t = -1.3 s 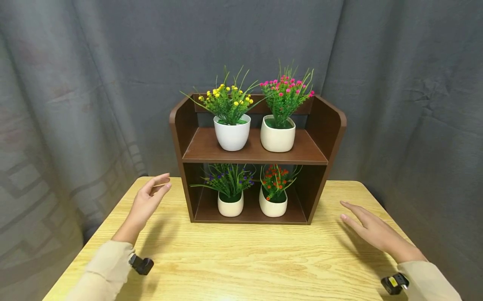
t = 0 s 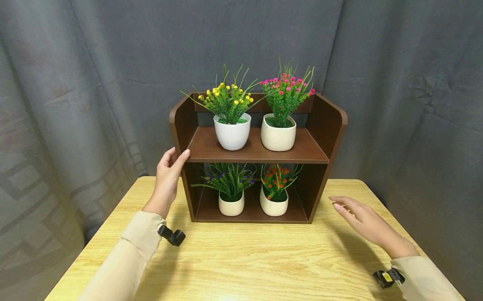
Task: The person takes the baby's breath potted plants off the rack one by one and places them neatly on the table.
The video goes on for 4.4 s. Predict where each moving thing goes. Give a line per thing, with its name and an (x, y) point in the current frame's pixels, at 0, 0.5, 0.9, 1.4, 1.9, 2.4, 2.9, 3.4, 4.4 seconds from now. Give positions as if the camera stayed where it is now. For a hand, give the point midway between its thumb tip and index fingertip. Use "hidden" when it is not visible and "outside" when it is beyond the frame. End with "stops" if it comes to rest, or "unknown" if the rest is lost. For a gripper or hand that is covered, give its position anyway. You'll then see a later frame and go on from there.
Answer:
right hand: (337, 204) (327, 191) (318, 181) (309, 165) (299, 145) (293, 131) (289, 122) (286, 119) (285, 123)

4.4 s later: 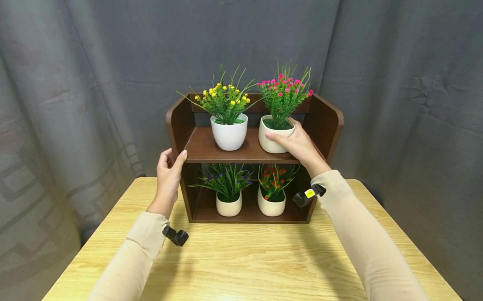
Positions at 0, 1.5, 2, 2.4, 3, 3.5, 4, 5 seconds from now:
pink flower plant in cream pot: (278, 125) (292, 135) (303, 142) (310, 149) (324, 166) (342, 180) (358, 196) (380, 213)
right hand: (282, 123) (295, 137) (306, 148) (312, 158) (330, 175) (345, 188) (364, 199) (388, 216)

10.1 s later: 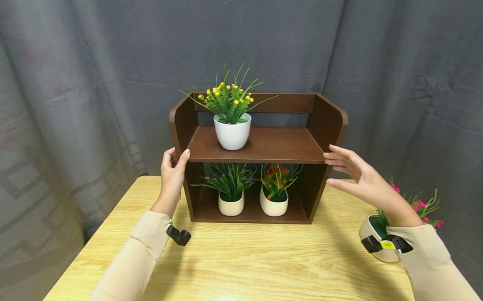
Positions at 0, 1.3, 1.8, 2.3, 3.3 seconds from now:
right hand: (334, 164) (271, 142) (255, 131) (245, 124) (238, 120)

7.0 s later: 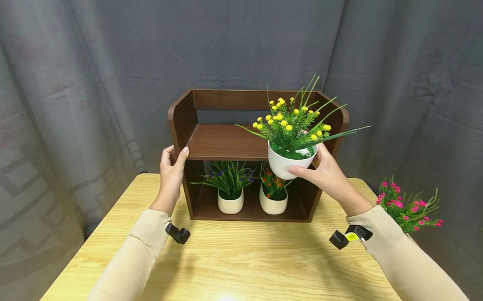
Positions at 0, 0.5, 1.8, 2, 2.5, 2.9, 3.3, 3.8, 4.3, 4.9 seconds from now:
yellow flower plant in white pot: hidden (303, 158) (335, 202) (336, 210) (339, 223) (340, 229) stops

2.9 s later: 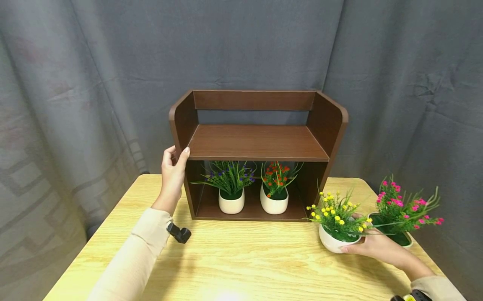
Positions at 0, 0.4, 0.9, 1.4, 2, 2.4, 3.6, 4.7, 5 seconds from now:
right hand: (350, 234) (351, 236) (350, 242) (357, 237) (362, 219) (358, 206) (344, 159) (327, 143) (326, 144)

